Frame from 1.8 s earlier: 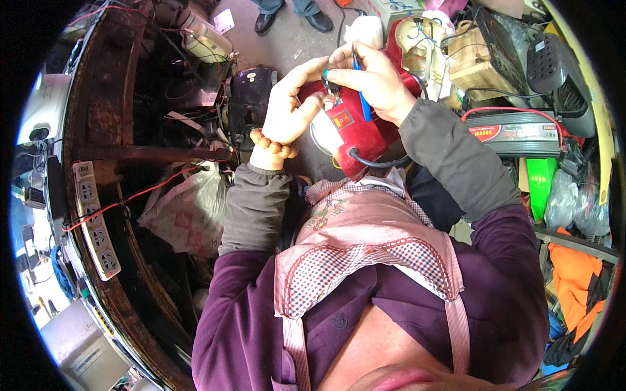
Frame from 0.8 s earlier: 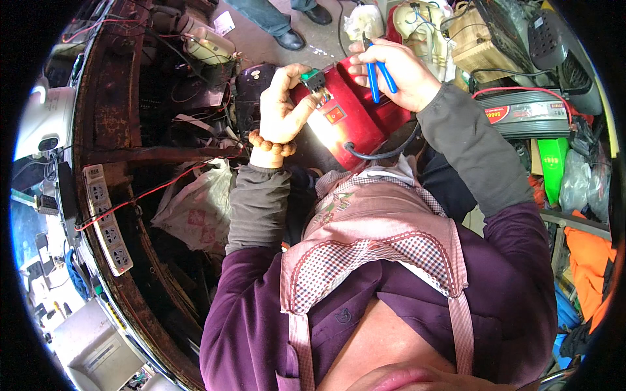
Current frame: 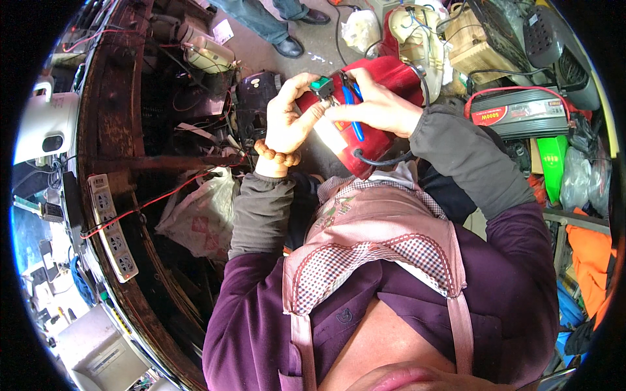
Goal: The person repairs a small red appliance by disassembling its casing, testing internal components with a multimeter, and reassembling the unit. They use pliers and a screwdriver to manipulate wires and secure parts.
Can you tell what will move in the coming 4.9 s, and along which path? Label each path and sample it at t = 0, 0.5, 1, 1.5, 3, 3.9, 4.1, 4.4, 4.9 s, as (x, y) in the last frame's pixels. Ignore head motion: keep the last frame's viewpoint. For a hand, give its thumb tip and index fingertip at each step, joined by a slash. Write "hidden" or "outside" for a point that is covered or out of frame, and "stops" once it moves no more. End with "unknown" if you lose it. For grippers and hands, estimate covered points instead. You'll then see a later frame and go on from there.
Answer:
green rocker switch: (322, 87) (315, 85) (313, 84) (312, 86) (307, 83) (307, 84) (308, 83) (305, 92) (329, 87)
blue-handled wire cutters: (352, 102) (365, 80) (357, 94) (350, 98) (345, 88) (343, 94) (340, 89) (331, 123) (362, 107)
left hand: (325, 107)/(315, 79) (320, 103)/(308, 80) (320, 101)/(309, 78) (322, 100)/(313, 73) (305, 87)/(312, 70) (309, 87)/(314, 69) (310, 86)/(316, 70) (297, 78)/(314, 81) (318, 75)/(336, 79)
right hand: (333, 108)/(340, 87) (361, 97)/(355, 77) (361, 109)/(349, 81) (358, 110)/(343, 84) (359, 96)/(339, 74) (358, 102)/(338, 81) (359, 95)/(338, 81) (359, 128)/(337, 116) (368, 125)/(356, 100)

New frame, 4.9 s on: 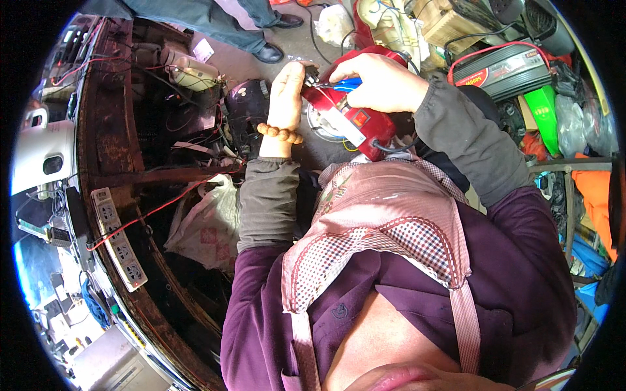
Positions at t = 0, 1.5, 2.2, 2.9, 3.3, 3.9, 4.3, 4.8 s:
green rocker switch: (309, 74) (312, 77) (323, 76) (316, 75) (320, 77) (316, 70) (330, 74) (327, 70)
blue-handled wire cutters: (342, 85) (341, 83) (339, 83) (349, 87) (378, 94) (367, 45) (323, 51) (322, 45)
left hand: (296, 65)/(315, 66) (302, 68)/(314, 68) (316, 72)/(323, 72) (304, 64)/(320, 66) (312, 67)/(323, 66) (326, 75)/(318, 60) (338, 82)/(319, 55) (325, 131)/(333, 119)
right hand: (351, 99)/(335, 80) (350, 94)/(335, 76) (358, 91)/(339, 78) (366, 91)/(343, 83) (393, 106)/(355, 83) (359, 62)/(350, 51) (317, 67)/(316, 63) (315, 57)/(314, 52)

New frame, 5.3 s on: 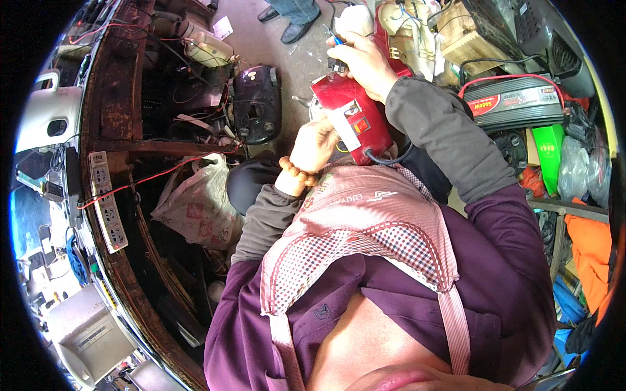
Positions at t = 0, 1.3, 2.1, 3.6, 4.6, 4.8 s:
red appliance with cream interior: (354, 111) (352, 119) (310, 126) (361, 111) stops
green rocker switch: hidden (108, 239) (108, 237) (352, 108) stops
blue-handled wire cutters: (337, 40) (274, 50) (91, 247) hidden hidden hidden
left hand: (345, 131)/(348, 121) (349, 91)/(347, 84) (341, 91)/(340, 88) (327, 94)/(328, 94) (339, 111)/(326, 94) (311, 108)/(314, 98)
right hand: (330, 49)/(327, 46) (257, 51)/(251, 44) (97, 265)/(89, 252) (362, 115)/(353, 99) (358, 102)/(363, 91) (361, 103)/(366, 91)

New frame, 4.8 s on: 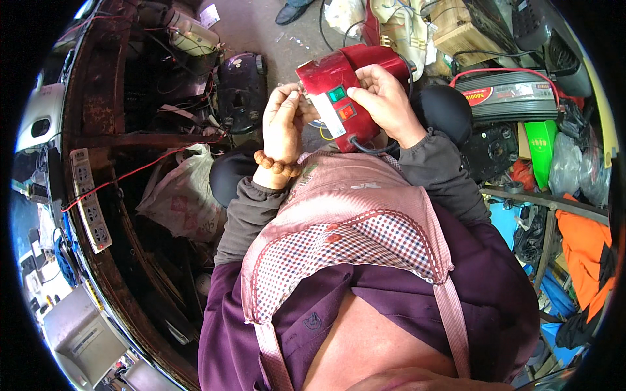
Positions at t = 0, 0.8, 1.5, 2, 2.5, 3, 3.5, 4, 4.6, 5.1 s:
red appliance with cream interior: (348, 96) (352, 93) (350, 89) (352, 91) (356, 93) (358, 93) (357, 93) (354, 92) (351, 86) (348, 82)
green rocker switch: (336, 95) (357, 79) (398, 50) (394, 48) (404, 58) (408, 62) (407, 62) (403, 60) (400, 47) (392, 41)
left hand: (296, 96)/(299, 86) (308, 94)/(305, 93) (374, 62)/(373, 60) (390, 56)/(394, 54) (394, 67)/(398, 63) (394, 70)/(398, 66) (392, 70)/(398, 65) (393, 66)/(397, 61) (382, 67)/(380, 56) (379, 61)/(381, 53)
right hand: (347, 90)/(353, 78) (348, 111)/(363, 52) (389, 77)/(393, 40) (398, 79)/(398, 37) (413, 96)/(408, 47) (417, 99)/(416, 51) (414, 97)/(416, 56) (407, 98)/(412, 60) (394, 81)/(399, 40) (388, 73)/(397, 29)

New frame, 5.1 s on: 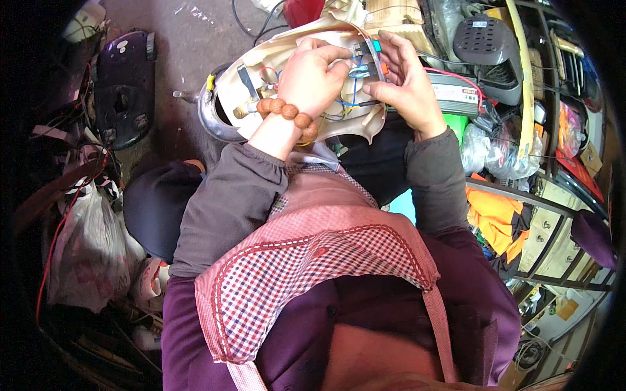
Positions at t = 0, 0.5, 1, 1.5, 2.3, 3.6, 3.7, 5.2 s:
red appliance with cream interior: (298, 86) (300, 86) (303, 83) (304, 82) (304, 83) (308, 114) (310, 110) (310, 109)
green rocker switch: (372, 47) (370, 46) (368, 45) (366, 46) (365, 48) hidden hidden (359, 63)
left hand: (347, 66)/(346, 54) (344, 64)/(339, 58) (330, 70)/(336, 59) (330, 75)/(338, 62) (328, 58)/(333, 57) (306, 127)/(302, 125) (310, 107)/(308, 102) (308, 79)/(318, 71)
right hand: (364, 88)/(380, 34) (364, 85)/(379, 34) (362, 85)/(373, 33) (361, 82)/(368, 38) (355, 84)/(366, 39) (340, 79)/(359, 58) (345, 84)/(362, 51) (341, 83)/(358, 47)

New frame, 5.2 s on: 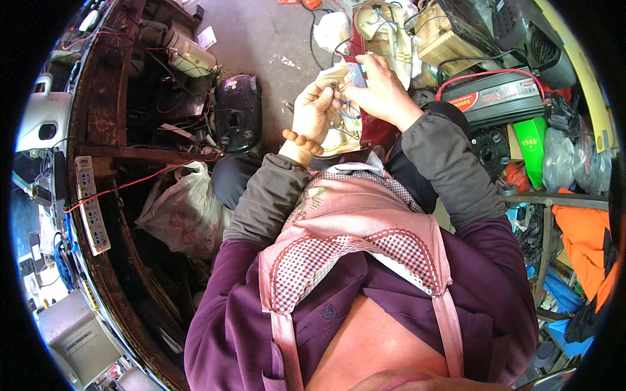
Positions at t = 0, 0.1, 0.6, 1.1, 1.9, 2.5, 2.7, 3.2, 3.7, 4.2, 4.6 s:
red appliance with cream interior: (354, 117) (354, 118) (345, 113) (342, 117) (340, 122) (336, 120) (337, 116) (349, 119) stops
green rocker switch: (363, 69) (363, 70) (350, 78) (336, 87) (357, 83) (356, 79) hidden hidden hidden hidden hidden
yellow and black long-nose pliers: hidden hidden hidden (92, 272) hidden hidden (284, 84) (360, 81) (379, 82) (392, 69) (380, 82)
left hand: (329, 89)/(337, 83) (330, 91)/(336, 85) (334, 99)/(338, 86) (309, 101)/(313, 91) (76, 255)/(67, 264) (84, 237)/(76, 223) (288, 87)/(269, 65) (326, 89)/(312, 66) (334, 97)/(334, 92) (342, 97)/(344, 93) (341, 97)/(342, 91)
right hand: (349, 86)/(361, 59) (350, 86)/(362, 58) (346, 90)/(354, 60) (333, 101)/(330, 70) (346, 86)/(347, 65) (340, 84)/(352, 67) (336, 77)/(345, 73) (367, 64)/(353, 73) (377, 70)/(370, 74) (378, 69)/(376, 73) (399, 93)/(388, 79)

